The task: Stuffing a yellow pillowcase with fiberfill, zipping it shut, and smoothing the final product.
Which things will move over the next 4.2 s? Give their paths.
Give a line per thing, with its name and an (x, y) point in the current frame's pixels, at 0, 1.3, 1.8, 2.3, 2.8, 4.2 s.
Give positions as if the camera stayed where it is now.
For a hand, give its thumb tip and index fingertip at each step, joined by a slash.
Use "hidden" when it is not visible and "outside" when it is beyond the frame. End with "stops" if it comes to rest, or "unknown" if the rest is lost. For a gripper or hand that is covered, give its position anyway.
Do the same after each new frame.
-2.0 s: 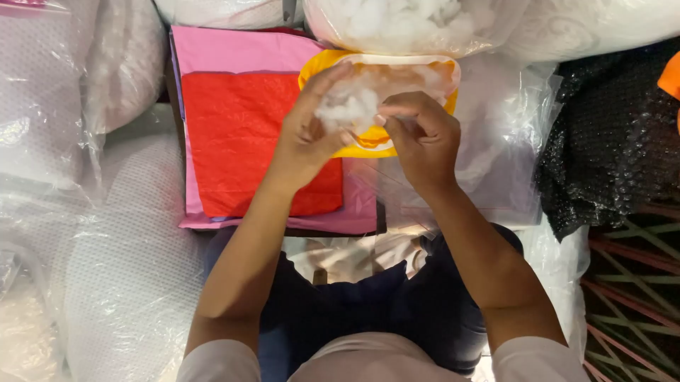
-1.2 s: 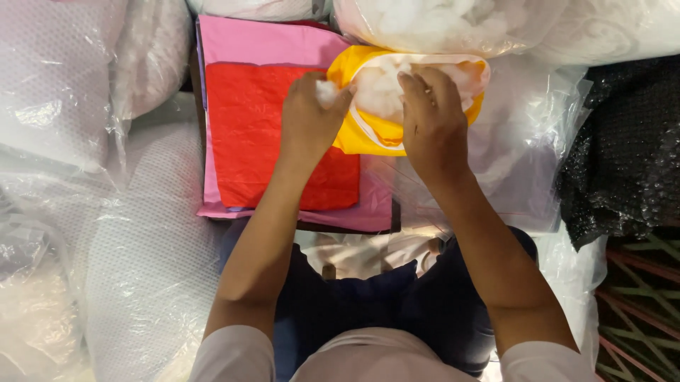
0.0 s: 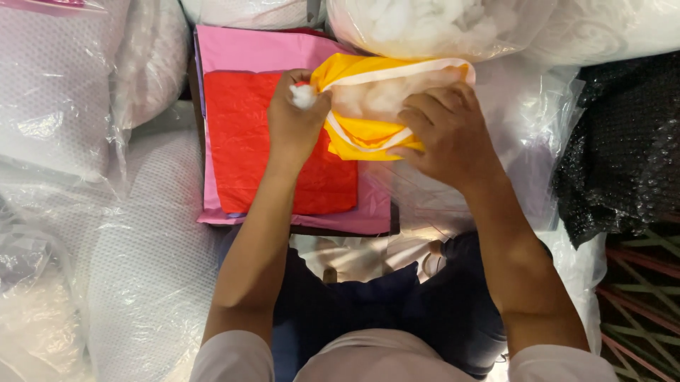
white fiberfill clump: (304, 97) (314, 112) (368, 117) (293, 83) (350, 94) (354, 94)
left hand: (330, 92)/(316, 75) (299, 100)/(320, 79) (358, 107)/(363, 102) (291, 78)/(293, 61) (345, 100)/(346, 68) (391, 145)/(392, 104)
right hand: (383, 142)/(400, 115) (420, 139)/(433, 101) (395, 121)/(399, 119) (465, 94)/(469, 78) (406, 110)/(398, 93) (388, 150)/(400, 113)

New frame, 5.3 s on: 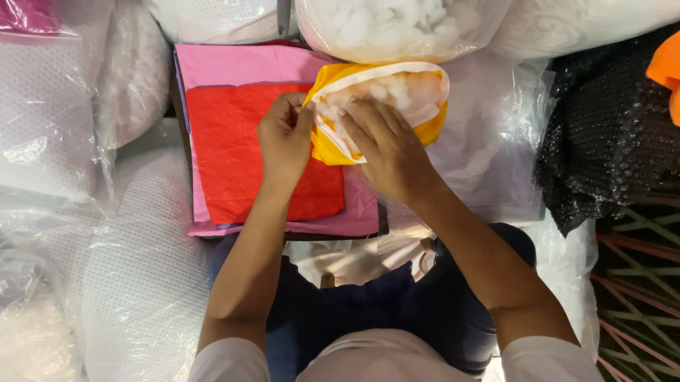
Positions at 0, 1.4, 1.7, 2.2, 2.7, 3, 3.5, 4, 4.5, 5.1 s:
yellow zippered pillowcase: (375, 111) (371, 120) (377, 116) (374, 115) (377, 118) (377, 125) (363, 132) (367, 134) (361, 138) (330, 134)
left hand: (309, 107)/(312, 103) (297, 103)/(292, 96) (306, 134)/(317, 116) (298, 105)/(299, 96) (301, 106)/(296, 104) (307, 111)/(297, 110) (296, 112)/(287, 118) (293, 111)/(296, 98) (289, 101)/(293, 97) (279, 136)/(257, 100)
right hand: (352, 135)/(335, 112) (456, 97)/(440, 108) (449, 122)/(444, 105) (448, 113)/(463, 113) (458, 104)/(457, 99) (450, 119)/(452, 111) (443, 120)/(444, 110) (446, 116)/(446, 104) (440, 130)/(437, 125) (389, 162)/(382, 141)

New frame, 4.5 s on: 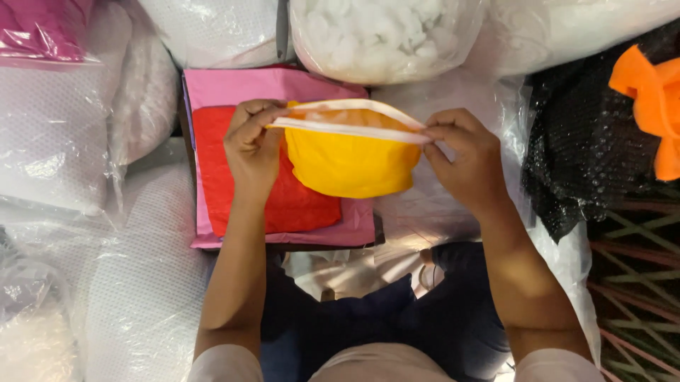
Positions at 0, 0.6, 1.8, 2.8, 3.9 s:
yellow zippered pillowcase: (353, 149) (326, 146) (345, 132) (341, 129) (335, 146)
left hand: (286, 117)/(290, 112) (277, 148)/(257, 117) (288, 143)/(301, 131) (289, 137)/(305, 122) (250, 134)/(256, 101)
right hand: (427, 141)/(423, 136) (380, 171)/(373, 152) (332, 153)/(327, 144) (377, 127)/(373, 115) (384, 159)/(379, 129)

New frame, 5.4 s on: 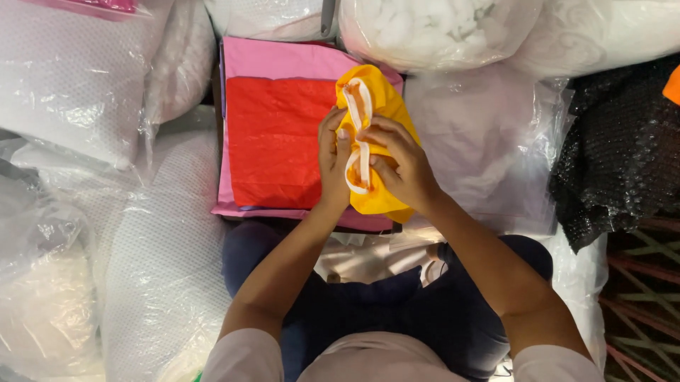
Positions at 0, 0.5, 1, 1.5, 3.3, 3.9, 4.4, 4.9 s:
yellow zippered pillowcase: (377, 143) (376, 146) (387, 147) (382, 149) (388, 146) (372, 129) (372, 130) (398, 147)
left hand: (343, 130)/(350, 110) (347, 130)/(347, 108) (320, 127)/(341, 117) (359, 133)/(359, 109) (363, 134)/(352, 111) (304, 129)/(332, 112) (330, 124)/(330, 107) (344, 141)/(355, 118)
right hand: (370, 157)/(363, 136) (392, 134)/(392, 134) (364, 160)/(364, 144) (427, 131)/(411, 121) (375, 152)/(372, 138) (421, 124)/(430, 99) (376, 151)/(374, 120) (406, 135)/(409, 113)

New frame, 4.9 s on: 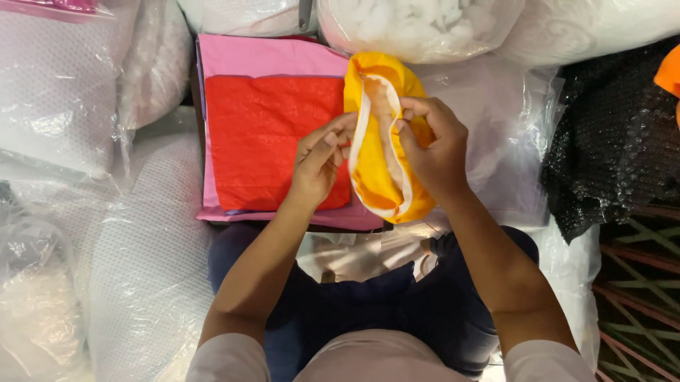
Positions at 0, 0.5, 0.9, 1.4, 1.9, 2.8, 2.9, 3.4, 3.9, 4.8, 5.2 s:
yellow zippered pillowcase: (389, 139) (385, 156) (396, 165) (398, 167) (397, 170) (404, 169) (404, 170) (408, 174) (408, 169) (404, 172) (369, 128)
left hand: (333, 133)/(343, 109) (355, 111)/(360, 96) (375, 125)/(379, 116) (370, 114)/(372, 111) (382, 128)/(381, 123) (398, 126)/(400, 118) (396, 125)/(397, 116) (396, 133)/(399, 131) (401, 139)/(397, 125) (396, 133)/(398, 126) (288, 84)/(290, 78)
right hand: (397, 126)/(400, 103) (432, 114)/(425, 109) (445, 102)/(439, 104) (409, 126)/(403, 115) (403, 127)/(394, 122) (418, 129)/(416, 126) (421, 128)/(416, 127) (418, 135)/(416, 149) (411, 140)/(409, 151) (414, 145)/(411, 156) (459, 127)/(455, 130)

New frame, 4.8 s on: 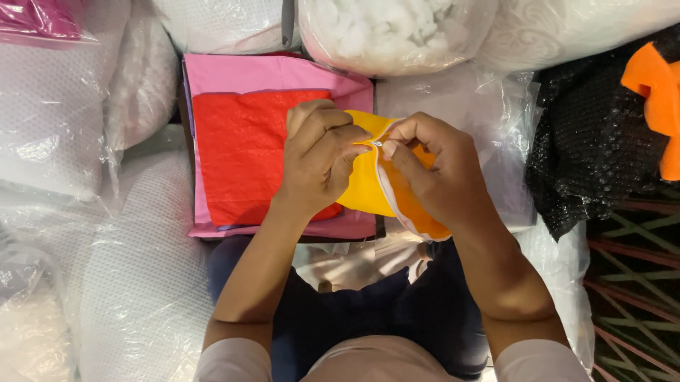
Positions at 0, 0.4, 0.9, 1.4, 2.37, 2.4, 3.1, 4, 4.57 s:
yellow zippered pillowcase: (384, 177) (346, 137) (350, 129) (350, 115) (352, 174) (354, 168) (381, 155) (369, 161) (376, 148)
left hand: (370, 141)/(372, 133) (260, 100)/(263, 94) (263, 97)/(260, 88) (251, 91)/(248, 88) (295, 130)/(292, 123) (289, 125)/(286, 116) (341, 164)/(335, 138) (361, 186)/(345, 149) (355, 160)/(327, 121)
right hand: (392, 150)/(390, 161) (435, 129)/(432, 133) (459, 121)/(461, 122) (478, 112)/(480, 109) (388, 150)/(387, 131) (394, 148)/(394, 130) (470, 132)/(471, 116) (361, 185)/(353, 155) (417, 125)/(436, 95)

